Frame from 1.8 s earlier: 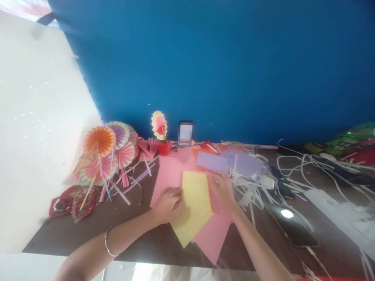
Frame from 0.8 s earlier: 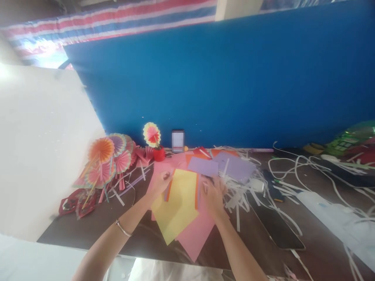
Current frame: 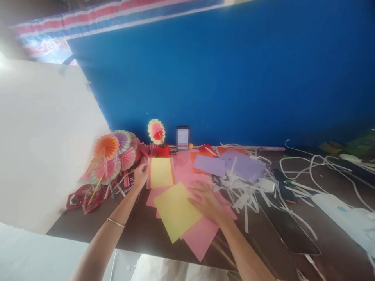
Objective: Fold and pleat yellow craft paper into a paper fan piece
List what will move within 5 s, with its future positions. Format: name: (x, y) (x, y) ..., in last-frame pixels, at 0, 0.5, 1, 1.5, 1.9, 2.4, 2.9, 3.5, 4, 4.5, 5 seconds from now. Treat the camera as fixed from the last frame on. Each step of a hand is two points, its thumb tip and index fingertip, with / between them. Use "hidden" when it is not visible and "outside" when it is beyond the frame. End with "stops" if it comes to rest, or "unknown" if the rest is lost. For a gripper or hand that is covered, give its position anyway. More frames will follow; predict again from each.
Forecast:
yellow paper with orange and purple borders: (161, 173) (156, 171) (159, 171) (175, 193) (175, 200) (176, 199) (179, 174) (180, 179) stops
plain yellow paper sheet: (178, 211) (178, 205) (183, 196) (182, 199) stops
left hand: (150, 165)/(150, 166) (142, 165)/(142, 166) (144, 165)/(144, 166) (162, 175)/(164, 177) (166, 179)/(169, 181) (164, 177)/(166, 175) (176, 194)/(175, 186) (167, 189)/(170, 192) (166, 189)/(168, 191) (167, 185)/(164, 190) (167, 186)/(164, 189)
right hand: (191, 198)/(188, 190) (187, 204)/(185, 190) (193, 192)/(192, 182) (189, 172)/(189, 170) (171, 172)/(168, 177) (172, 173)/(173, 175) (193, 175)/(196, 171) (196, 190)/(194, 192) (196, 190)/(195, 193) (196, 188)/(199, 191) (195, 187)/(199, 190)

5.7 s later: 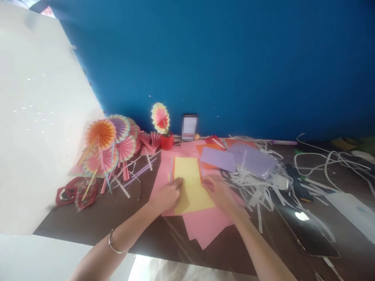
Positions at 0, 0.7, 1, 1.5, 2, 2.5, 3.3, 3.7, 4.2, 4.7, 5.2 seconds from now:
yellow paper with orange and purple borders: (187, 173) (187, 172) (187, 172) (188, 173) (187, 173) (187, 173) (188, 172) (190, 172) (196, 206) (188, 205) (187, 205)
left hand: (175, 192)/(185, 185) (186, 198)/(185, 184) (185, 200)/(184, 184) (184, 200)/(184, 184) (186, 199)/(184, 183) (168, 188)/(179, 183) (173, 183)/(175, 179) (174, 180)/(176, 178) (176, 179)/(176, 186) (174, 179)/(176, 182) (175, 183)/(178, 183)
right hand: (206, 183)/(203, 183) (193, 197)/(194, 184) (197, 200)/(199, 185) (202, 183)/(204, 188) (208, 182)/(210, 183) (204, 188)/(201, 193) (208, 189)/(203, 194) (209, 185)/(202, 186) (211, 183)/(207, 183) (203, 186)/(199, 188) (203, 187)/(199, 191)

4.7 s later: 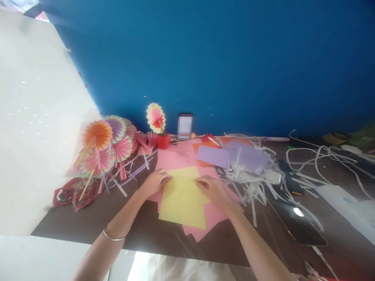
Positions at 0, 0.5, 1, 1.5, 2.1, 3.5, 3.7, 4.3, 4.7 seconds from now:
yellow paper with orange and purple borders: (183, 201) (183, 202) (180, 202) (179, 202) (184, 202) (189, 202) (189, 199) stops
left hand: (170, 177)/(172, 180) (171, 180)/(174, 181) (165, 182)/(171, 183) (170, 185)/(169, 185) (174, 183)/(174, 183) (179, 183)/(178, 185) (177, 181)/(176, 180) (173, 178)/(175, 179) (173, 180)/(175, 177)
right hand: (198, 183)/(195, 185) (198, 183)/(194, 187) (202, 188)/(193, 188) (195, 185)/(195, 188) (196, 185)/(198, 188) (193, 180)/(196, 180) (197, 178)/(198, 177) stops

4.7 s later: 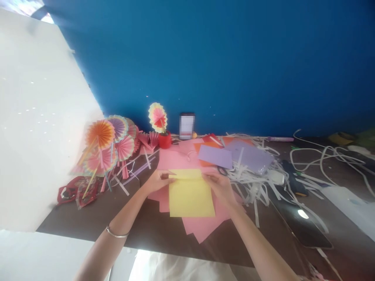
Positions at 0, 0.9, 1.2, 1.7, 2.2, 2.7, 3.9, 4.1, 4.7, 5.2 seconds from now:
yellow paper with orange and purple borders: (191, 196) (188, 194) (184, 195) (188, 170) (183, 172) stops
left hand: (175, 179)/(176, 176) (174, 174)/(172, 172) (173, 175)/(172, 172) (168, 175)/(171, 175) (168, 181)/(174, 182) (173, 183)/(176, 184) (172, 175)/(168, 177) (172, 173)/(167, 177) (172, 173)/(165, 178) (171, 174)/(168, 174)
right hand: (202, 176)/(201, 176) (202, 175)/(201, 176) (200, 179)/(199, 180) (209, 182)/(201, 178) (198, 185)/(192, 188) (192, 186)/(187, 187) (197, 183)/(197, 188) (198, 179)/(198, 185) (197, 178)/(200, 181) (198, 179)/(201, 183)

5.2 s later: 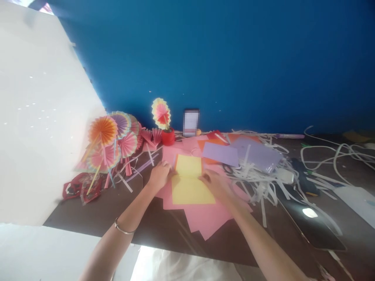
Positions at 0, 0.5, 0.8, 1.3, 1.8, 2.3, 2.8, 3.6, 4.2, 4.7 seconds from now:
yellow paper with orange and purple borders: (189, 167) (189, 166) (189, 166) (189, 166) (189, 167) (191, 171) (189, 194) (186, 195) (187, 195) (188, 191)
left hand: (174, 172)/(171, 172) (177, 182)/(187, 178) (185, 186)/(192, 177) (184, 185)/(190, 179) (177, 176)/(182, 178) (177, 173)/(179, 174) (178, 176)/(177, 179) (172, 178)/(176, 181) (177, 178)/(174, 180) (180, 177)/(178, 180)
right hand: (202, 177)/(206, 182) (203, 177)/(204, 181) (192, 186)/(189, 177) (195, 192)/(197, 176) (206, 182)/(201, 184) (209, 175)/(205, 177) (204, 181)/(201, 184) (208, 186)/(204, 191) (202, 184)/(203, 187) (203, 179)/(202, 180)

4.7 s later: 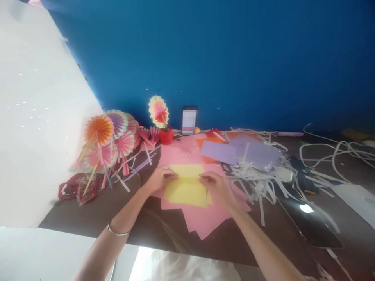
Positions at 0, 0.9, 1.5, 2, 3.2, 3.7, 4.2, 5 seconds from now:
yellow paper with orange and purple borders: (186, 190) (186, 192) (190, 193) (189, 187) (187, 171) stops
left hand: (178, 177)/(176, 179) (178, 176)/(177, 179) (179, 180)/(180, 177) (175, 176)/(176, 173) (177, 179)/(179, 180) (175, 173)/(172, 177) (176, 173)/(172, 173) (176, 178)/(182, 179)
right hand: (201, 178)/(200, 179) (200, 178)/(202, 179) (200, 178)/(201, 181) (203, 178)/(201, 180) (196, 181)/(194, 185) (200, 176)/(201, 180) stops

